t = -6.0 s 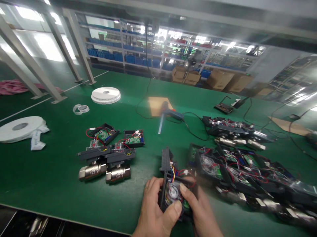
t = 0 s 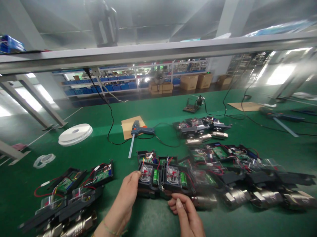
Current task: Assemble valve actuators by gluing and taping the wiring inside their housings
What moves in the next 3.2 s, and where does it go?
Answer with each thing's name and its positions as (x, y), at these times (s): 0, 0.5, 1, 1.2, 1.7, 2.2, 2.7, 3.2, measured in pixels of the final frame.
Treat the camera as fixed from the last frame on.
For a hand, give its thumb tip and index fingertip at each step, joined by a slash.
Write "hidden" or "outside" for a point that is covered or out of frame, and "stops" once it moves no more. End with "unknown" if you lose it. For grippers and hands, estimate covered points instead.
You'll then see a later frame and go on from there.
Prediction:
black valve actuator with wired lid: (84, 202) (84, 202) (84, 202) (87, 201) (100, 212) (106, 224) (110, 220) (106, 215)
left hand: (142, 169)/(144, 179) (140, 165)/(147, 170) (68, 213)/(61, 198) (79, 208)/(72, 191) (85, 215)/(84, 189) outside/(105, 191) (100, 236)/(107, 196) (99, 216)/(107, 198)

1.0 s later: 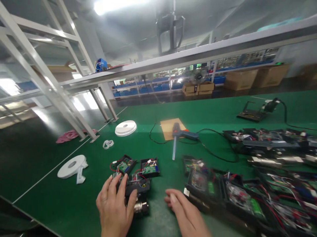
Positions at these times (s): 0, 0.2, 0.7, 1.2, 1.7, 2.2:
black valve actuator with wired lid: (139, 188) (141, 189) (154, 204) (161, 219) (164, 217) (161, 210)
left hand: (132, 194)/(128, 180) (137, 193)/(133, 176) (145, 201)/(141, 178) (158, 236)/(160, 187) (162, 230)/(162, 193) (159, 209)/(161, 194)
right hand: (172, 196)/(166, 195) (147, 172)/(146, 179) (167, 209)/(166, 188) (177, 222)/(174, 197) (176, 217)/(176, 195) (174, 209)/(171, 191)

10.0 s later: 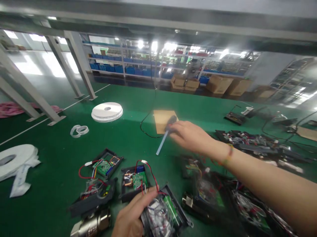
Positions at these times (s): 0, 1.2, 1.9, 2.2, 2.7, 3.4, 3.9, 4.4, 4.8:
black valve actuator with wired lid: (162, 215) (159, 224) (161, 228) outside outside outside outside outside outside
blue hot glue gun: (172, 124) (176, 129) stops
left hand: (147, 213)/(158, 193) (148, 215)/(154, 187) (141, 221)/(140, 217) (158, 235)/(152, 220) unknown
right hand: (173, 136)/(170, 133) (174, 229)/(155, 225) (176, 236)/(160, 232) outside outside/(162, 224) outside/(161, 216) outside/(165, 228) outside outside/(169, 236)

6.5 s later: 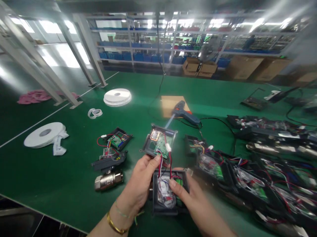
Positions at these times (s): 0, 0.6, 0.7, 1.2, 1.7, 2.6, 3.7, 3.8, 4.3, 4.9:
black valve actuator with wired lid: (168, 193) (168, 197) (169, 196) (169, 194) (169, 198) (164, 194) (164, 193) (164, 193) (164, 195) (162, 202)
left hand: (163, 155)/(165, 158) (152, 159)/(156, 163) (152, 159)/(156, 162) (159, 163)/(161, 166) (162, 166)/(159, 159) (156, 167)/(131, 146) (152, 170)/(160, 186) (148, 174)/(157, 186) (153, 180)/(152, 184) (155, 185)/(157, 188)
right hand: (170, 176)/(168, 174) (176, 180)/(170, 175) (176, 181)/(170, 175) (171, 182)/(168, 176) (168, 207)/(177, 192) (156, 204)/(158, 197) (154, 218)/(159, 198) (155, 217)/(158, 199) (152, 217)/(158, 198) (157, 212)/(157, 204)

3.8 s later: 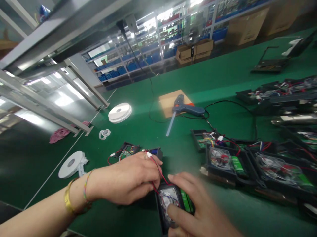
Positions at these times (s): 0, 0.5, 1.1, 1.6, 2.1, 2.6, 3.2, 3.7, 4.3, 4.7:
black valve actuator with wired lid: (173, 204) (175, 205) (174, 213) (172, 219) (200, 230) outside outside outside (211, 236) outside
left hand: (152, 187)/(164, 198) (160, 191)/(160, 196) (162, 197)/(167, 198) (162, 197)/(166, 194) (186, 203)/(189, 211) (192, 206)/(194, 216) (195, 205)/(197, 216) (195, 203)/(195, 216) (191, 204)/(193, 212) (194, 211)/(202, 211)
right hand: (168, 232)/(171, 210) (166, 232)/(170, 209) (170, 226)/(169, 217) (171, 236)/(167, 214) outside/(194, 222) outside outside outside outside outside

